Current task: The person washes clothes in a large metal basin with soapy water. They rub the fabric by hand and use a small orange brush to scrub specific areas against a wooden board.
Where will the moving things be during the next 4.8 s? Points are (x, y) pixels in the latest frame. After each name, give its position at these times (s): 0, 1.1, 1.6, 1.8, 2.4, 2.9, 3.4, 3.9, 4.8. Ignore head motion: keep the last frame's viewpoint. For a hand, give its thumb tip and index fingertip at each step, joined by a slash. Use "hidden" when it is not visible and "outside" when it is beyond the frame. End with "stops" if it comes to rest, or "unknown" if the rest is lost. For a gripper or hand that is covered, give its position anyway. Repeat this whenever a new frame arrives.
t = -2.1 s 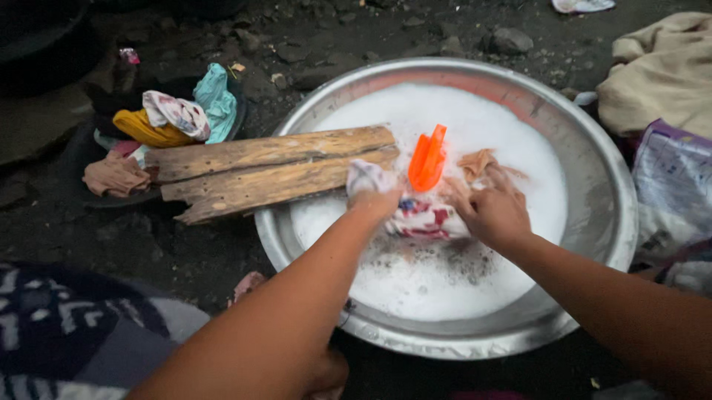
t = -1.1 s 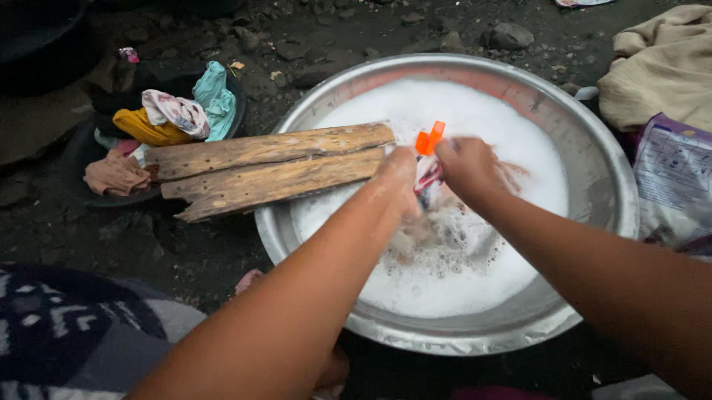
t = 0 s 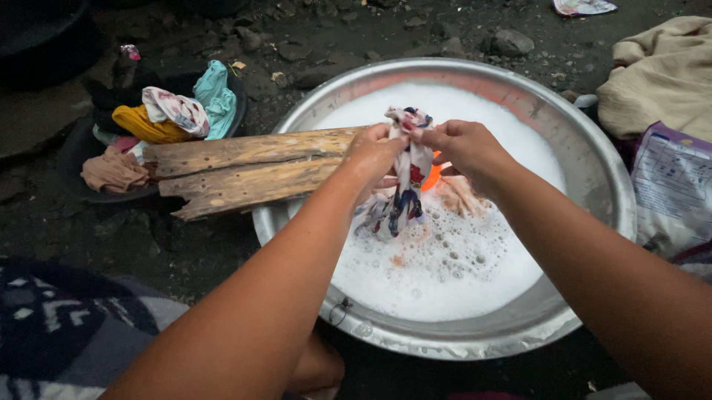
white floral patterned cloth: (408, 167) (432, 178) (415, 171) (427, 185) (424, 215) (405, 183) (418, 208) (416, 226) (446, 227)
left hand: (405, 137)/(407, 141) (384, 137)/(387, 137) (351, 137)/(369, 142) (326, 149)/(335, 157) (407, 213)/(406, 212) (399, 123)/(412, 131) (341, 185)/(345, 191) (403, 251)/(401, 221) (392, 226)/(388, 222)
right hand: (421, 135)/(425, 146) (476, 142)/(476, 153) (489, 145)/(468, 149) (518, 153)/(514, 171) (442, 223)/(449, 229) (427, 198)/(451, 200) (514, 191)/(502, 195) (433, 235)/(437, 234) (486, 182)/(484, 189)

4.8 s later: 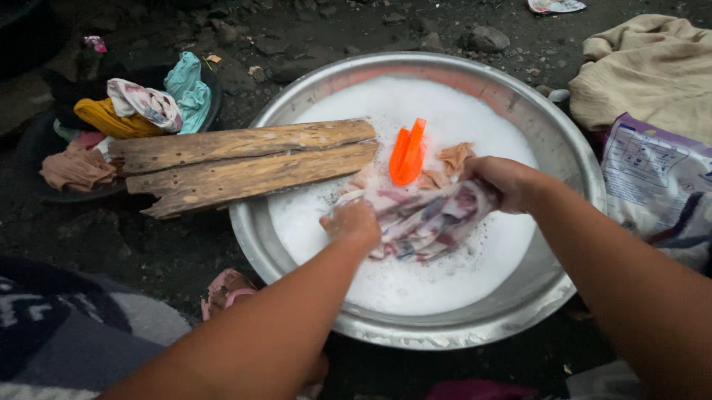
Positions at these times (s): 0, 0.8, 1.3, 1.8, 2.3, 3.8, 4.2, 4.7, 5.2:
white floral patterned cloth: (425, 219) (416, 228) (412, 235) (410, 239) (389, 217) (397, 199) (409, 147) (408, 183) (405, 126)
left hand: (372, 219)/(368, 216) (365, 218)/(365, 215) (382, 240)/(360, 202) (378, 238)/(381, 214) (369, 140)/(364, 144) (402, 159)/(393, 152) (429, 188)/(418, 186) (373, 183)/(375, 166) (390, 90)/(398, 84)
right hand: (463, 174)/(461, 180) (433, 197)/(439, 196) (436, 276)/(448, 278) (418, 257)/(419, 254) (401, 197)/(410, 212) (402, 181)/(395, 172) (414, 64)/(408, 79) (508, 161)/(494, 161) (392, 168)/(396, 133)

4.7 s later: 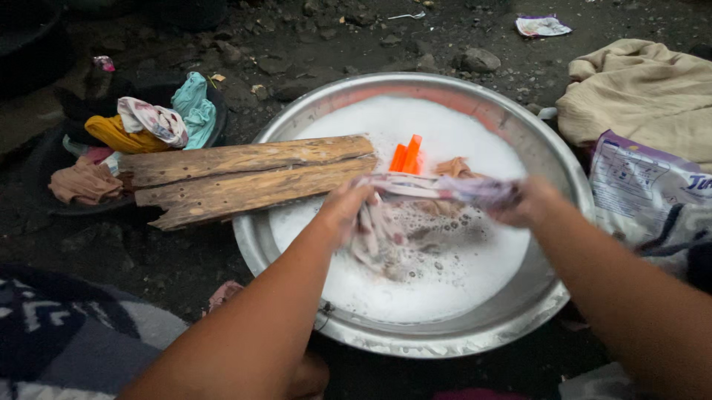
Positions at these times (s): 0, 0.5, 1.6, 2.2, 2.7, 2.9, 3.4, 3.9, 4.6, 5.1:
white floral patterned cloth: (406, 200) (401, 147) (388, 169) (387, 181) (397, 171) (393, 178) (379, 185) (383, 195) (109, 155) (109, 155)
pinkish-brown shorts: (457, 173) (457, 173) (457, 173) (457, 173) (457, 173) (457, 173) (457, 173) (457, 173) (457, 173) (448, 200)
left hand: (373, 200)/(374, 184) (388, 115)/(395, 109) (392, 120)/(413, 130) (399, 121)/(391, 132) (423, 126)/(416, 139) (407, 140)/(401, 150) (355, 134)/(370, 161) (370, 170)/(373, 185) (352, 179)/(334, 179) (371, 262)/(358, 255)
right hand: (502, 179)/(489, 179) (390, 186)/(394, 153) (391, 192)/(369, 202) (382, 176)/(365, 197) (379, 193)/(383, 198) (364, 202)/(373, 208) (360, 207)/(380, 200) (368, 198)/(381, 209) (407, 251)/(413, 224) (445, 241)/(450, 238)

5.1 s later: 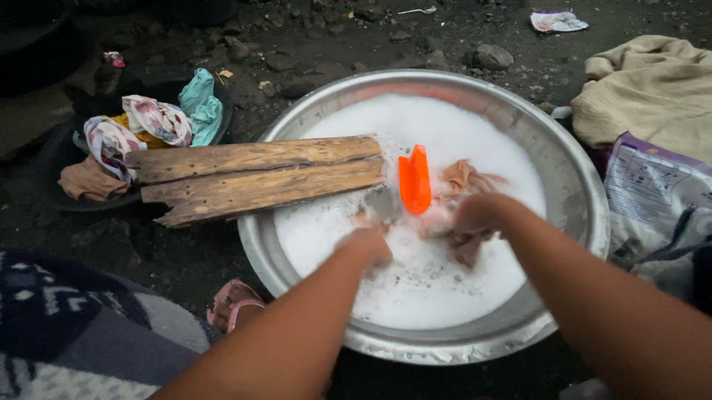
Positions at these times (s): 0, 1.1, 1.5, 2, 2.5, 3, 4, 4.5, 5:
pinkish-brown shorts: (468, 200) (420, 215) (413, 195) (425, 197) (397, 241) (391, 183) (390, 247) (398, 293) (388, 260)
left hand: (382, 257)/(369, 250) (369, 159)/(414, 155) (411, 147)/(438, 158) (347, 147)/(352, 147) (359, 213)/(356, 218) (316, 127)/(322, 130) (373, 230)/(355, 225) (370, 243)/(364, 232) (329, 197)/(324, 187)
right hand: (459, 239)/(464, 235) (356, 187)/(363, 183) (407, 137)/(404, 142) (493, 187)/(486, 203) (411, 225)/(404, 208) (493, 132)/(486, 120) (413, 212)/(412, 211) (414, 250)/(411, 238) (442, 185)/(441, 172)

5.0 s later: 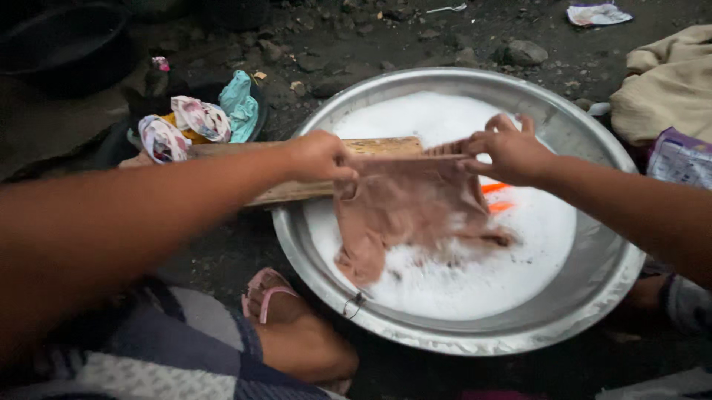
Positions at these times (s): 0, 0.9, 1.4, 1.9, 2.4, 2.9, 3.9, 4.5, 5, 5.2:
pinkish-brown shorts: (407, 208) (367, 188) (353, 183) (360, 186) (338, 183) (343, 178) (335, 180) (341, 181) (343, 184) (354, 175)
orange scrub brush: (496, 197) (496, 197) (455, 182) (424, 144) (371, 141) (386, 139) (353, 140) (376, 151) (357, 143) (412, 145)
left hand: (352, 182)/(347, 173) (305, 155)/(301, 154) (294, 156)/(293, 145) (302, 164)/(301, 150) (301, 167)/(296, 151) (301, 167)/(299, 151) (304, 166)/(300, 151) (302, 170)/(301, 152) (304, 164)/(300, 150) (304, 164)/(300, 148)
right hand: (462, 173)/(461, 162) (392, 136)/(395, 138) (452, 185)/(453, 166) (424, 133)/(422, 134) (369, 157)/(379, 115) (373, 145)/(393, 117) (338, 154)/(359, 126) (366, 158)/(387, 129) (345, 154)/(362, 117) (393, 143)/(411, 121)

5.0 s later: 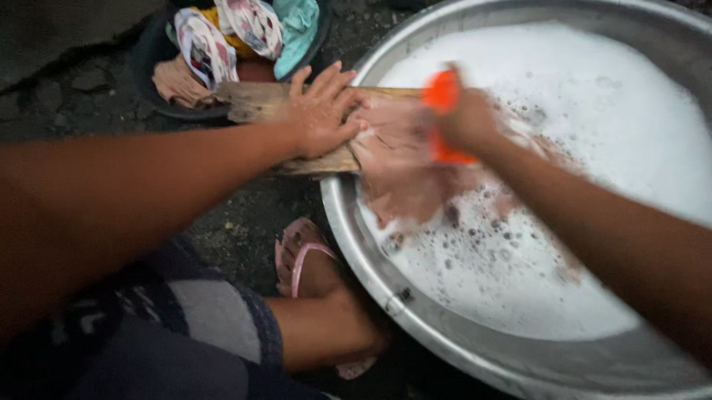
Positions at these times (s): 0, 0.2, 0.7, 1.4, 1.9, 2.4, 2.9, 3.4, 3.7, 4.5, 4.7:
pinkish-brown shorts: (409, 158) (428, 151) (432, 157) (444, 157) (431, 135) (444, 126) (405, 135) (411, 134) (440, 124) (430, 124) (449, 118)
orange scrub brush: (447, 117) (532, 125) (531, 135) (551, 126) (524, 94) (366, 106) (461, 116) (495, 130) (375, 124) (534, 130) (376, 115)
left hand: (362, 126)/(360, 101) (362, 127)/(360, 100) (363, 133)/(363, 107) (384, 116)/(376, 116) (380, 114)/(378, 103) (337, 141)/(336, 99) (342, 148)/(336, 104) (339, 149)/(336, 107) (346, 144)/(338, 103) stops
right hand: (422, 116)/(457, 61) (494, 106)/(530, 74) (500, 120)/(537, 81) (553, 81)/(524, 101) (538, 54)/(528, 70) (353, 109)/(384, 72) (435, 114)/(472, 73) (463, 118)/(494, 77) (367, 121)/(381, 99) (498, 120)/(524, 86) (392, 118)/(413, 106)

